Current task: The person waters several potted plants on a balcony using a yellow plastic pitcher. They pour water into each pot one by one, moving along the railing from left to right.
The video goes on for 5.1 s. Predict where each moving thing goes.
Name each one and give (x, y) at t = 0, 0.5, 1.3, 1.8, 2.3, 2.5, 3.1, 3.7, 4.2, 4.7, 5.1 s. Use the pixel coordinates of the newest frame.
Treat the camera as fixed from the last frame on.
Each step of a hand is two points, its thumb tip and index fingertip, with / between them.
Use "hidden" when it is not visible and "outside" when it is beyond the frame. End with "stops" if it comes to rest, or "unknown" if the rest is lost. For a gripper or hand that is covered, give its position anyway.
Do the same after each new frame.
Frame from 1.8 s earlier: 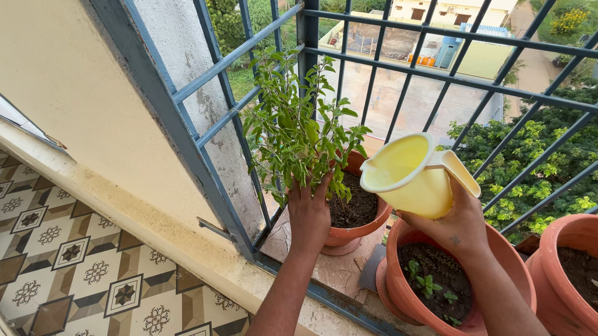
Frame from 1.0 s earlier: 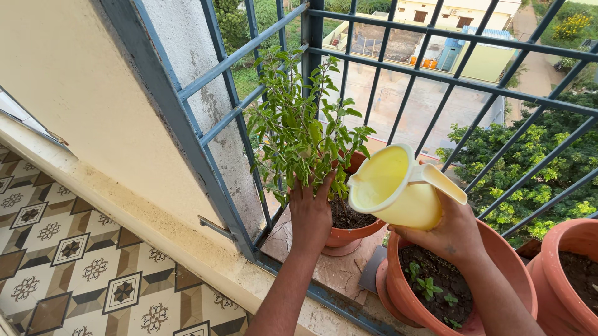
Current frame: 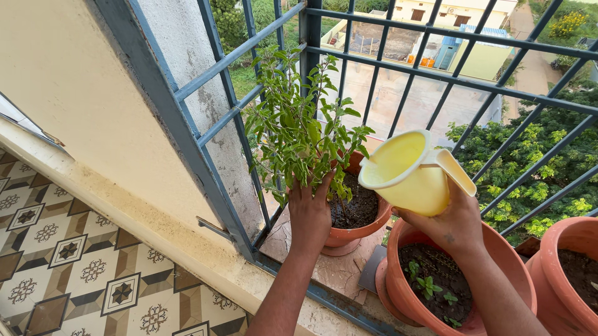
yellow plastic pitcher: (411, 175) (409, 174) (401, 178) (404, 178) (396, 182) (409, 176) (401, 182) (409, 175) (428, 168) (427, 170) (442, 165)
left hand: (322, 200)/(331, 170) (321, 199)/(330, 170) (320, 199)/(329, 169) (322, 199)/(330, 169) (320, 198)/(329, 170) (321, 200)/(330, 170) (321, 197)/(331, 170) (322, 198)/(329, 169) (322, 198)/(327, 169) (329, 200)/(330, 175) (377, 229)/(353, 202)
right hand: (399, 209)/(427, 168) (398, 208)/(423, 169) (390, 213)/(416, 170) (394, 210)/(423, 162) (386, 220)/(414, 169) (399, 213)/(426, 167) (389, 215)/(420, 164) (399, 211)/(431, 166) (414, 205)/(466, 158) (413, 205)/(449, 163) (421, 198)/(465, 160)

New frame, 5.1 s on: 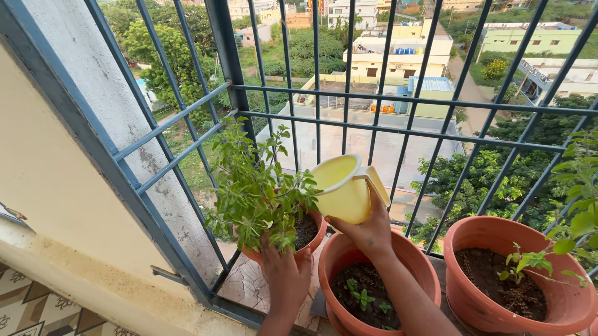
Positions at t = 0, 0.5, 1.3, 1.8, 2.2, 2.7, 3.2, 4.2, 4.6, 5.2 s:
yellow plastic pitcher: (342, 190) (365, 187) (410, 265) (414, 309) (423, 299) (438, 255) (433, 255) (424, 264) (423, 263) (418, 259)
left hand: (307, 252)/(284, 231) (346, 260)/(317, 236) (312, 264)/(312, 237) (313, 290)/(316, 261) (323, 285)/(321, 251) (346, 270)/(335, 248) (350, 269)/(335, 241) (349, 272)/(332, 240) stops
right hand: (330, 218)/(360, 184) (353, 210)/(391, 170) (397, 291)/(435, 254) outside/(441, 301) outside/(452, 280) (447, 297)/(468, 230) (446, 293)/(451, 233) (445, 310)/(440, 247) (446, 309)/(443, 242) (437, 303)/(434, 245)

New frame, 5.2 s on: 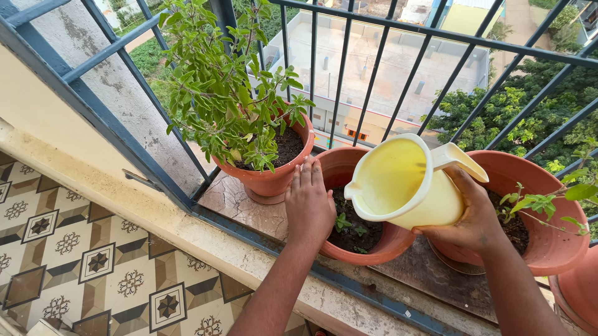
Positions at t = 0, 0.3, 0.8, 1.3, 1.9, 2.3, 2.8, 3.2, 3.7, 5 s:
yellow plastic pitcher: (406, 184) (402, 178) (410, 169) (400, 171) (442, 166) (469, 184) (494, 222) (580, 274) outside outside
left hand: (329, 193)/(312, 160) (328, 193)/(312, 159) (328, 192)/(312, 159) (327, 192)/(312, 159) (328, 192)/(311, 157) (328, 191)/(312, 158) (329, 184)/(324, 158) (397, 214)/(397, 185) (487, 268)/(488, 238) (475, 207)/(464, 176)
right hand: (416, 230)/(429, 169) (408, 221)/(428, 160) (411, 214)/(440, 149) (401, 215)/(428, 151) (435, 209)/(483, 147) (460, 220)/(501, 171) (484, 259)/(529, 213) (574, 311)/outside outside outside

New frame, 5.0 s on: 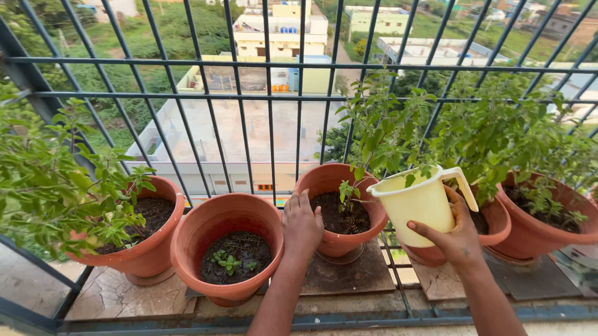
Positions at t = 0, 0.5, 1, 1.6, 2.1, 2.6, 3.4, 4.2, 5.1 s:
yellow plastic pitcher: (415, 205) (412, 191) (404, 177) (399, 171) (413, 181) (399, 199) (383, 195) (410, 193) (381, 184)
left hand: (318, 209)/(304, 190) (315, 201)/(295, 186) (315, 202)/(293, 185) (314, 203)/(293, 185) (313, 203)/(294, 186) (309, 200)/(296, 187) stops
right hand: (411, 226)/(439, 188) (409, 212)/(431, 171) (398, 197)/(421, 154) (394, 191)/(417, 149) (410, 203)/(435, 160) (400, 226)/(418, 176) (387, 218)/(403, 171) (412, 220)/(429, 170) (380, 207)/(400, 162)

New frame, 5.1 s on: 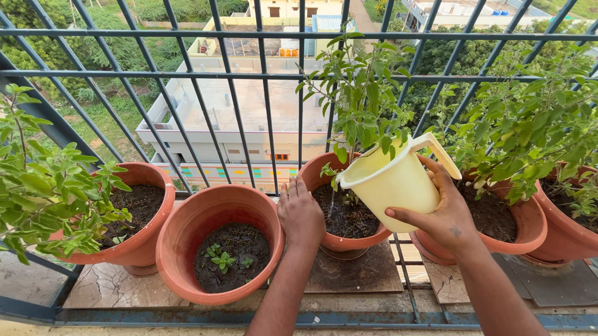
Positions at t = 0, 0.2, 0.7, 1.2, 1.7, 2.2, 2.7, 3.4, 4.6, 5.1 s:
yellow plastic pitcher: (392, 185) (397, 187) (423, 197) (426, 203) (447, 235) outside outside outside (523, 170) (532, 178)
left hand: (309, 198)/(294, 175) (309, 198)/(295, 176) (307, 197)/(296, 176) (317, 199)/(303, 177) (358, 235)/(358, 214) (443, 248)/(433, 220) (486, 255)/(470, 231) (448, 214)/(434, 191) (427, 190)/(417, 176) (426, 192)/(417, 177)
right hand: (388, 214)/(418, 158) (396, 216)/(424, 160) (418, 229)/(452, 172) (419, 232)/(461, 182) (440, 266)/(486, 227) outside outside outside (521, 200)/(545, 149) (535, 210)/(559, 156)

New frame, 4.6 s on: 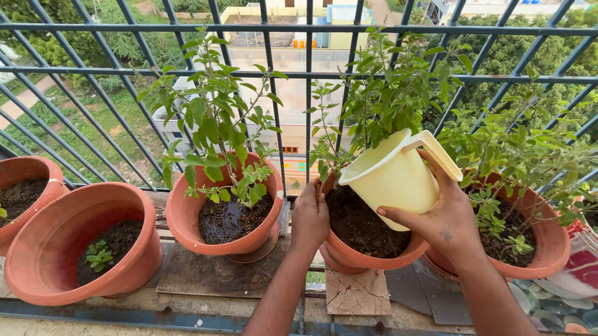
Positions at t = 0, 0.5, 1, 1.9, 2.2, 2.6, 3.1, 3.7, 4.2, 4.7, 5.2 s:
yellow plastic pitcher: (394, 178) (403, 188) (464, 204) (477, 205) (462, 195) (463, 199) (443, 216) (431, 217) (426, 189) (440, 202) (453, 224)
left hand: (321, 195)/(317, 180) (319, 196)/(316, 180) (320, 195)/(315, 179) (320, 195)/(315, 179) (321, 195)/(315, 179) (320, 195)/(315, 179) (320, 193)/(315, 178) (320, 193)/(315, 177) (321, 195)/(315, 178) (319, 194)/(313, 178) (371, 219)/(345, 186)
right hand: (383, 211)/(423, 155) (397, 223)/(437, 164) (454, 242)/(502, 183) (464, 240)/(518, 182) (446, 228)/(502, 174) (450, 229)/(502, 178) (439, 257)/(474, 196) (425, 257)/(461, 197) (412, 222)/(460, 168) (429, 236)/(480, 185) (447, 262)/(485, 208)

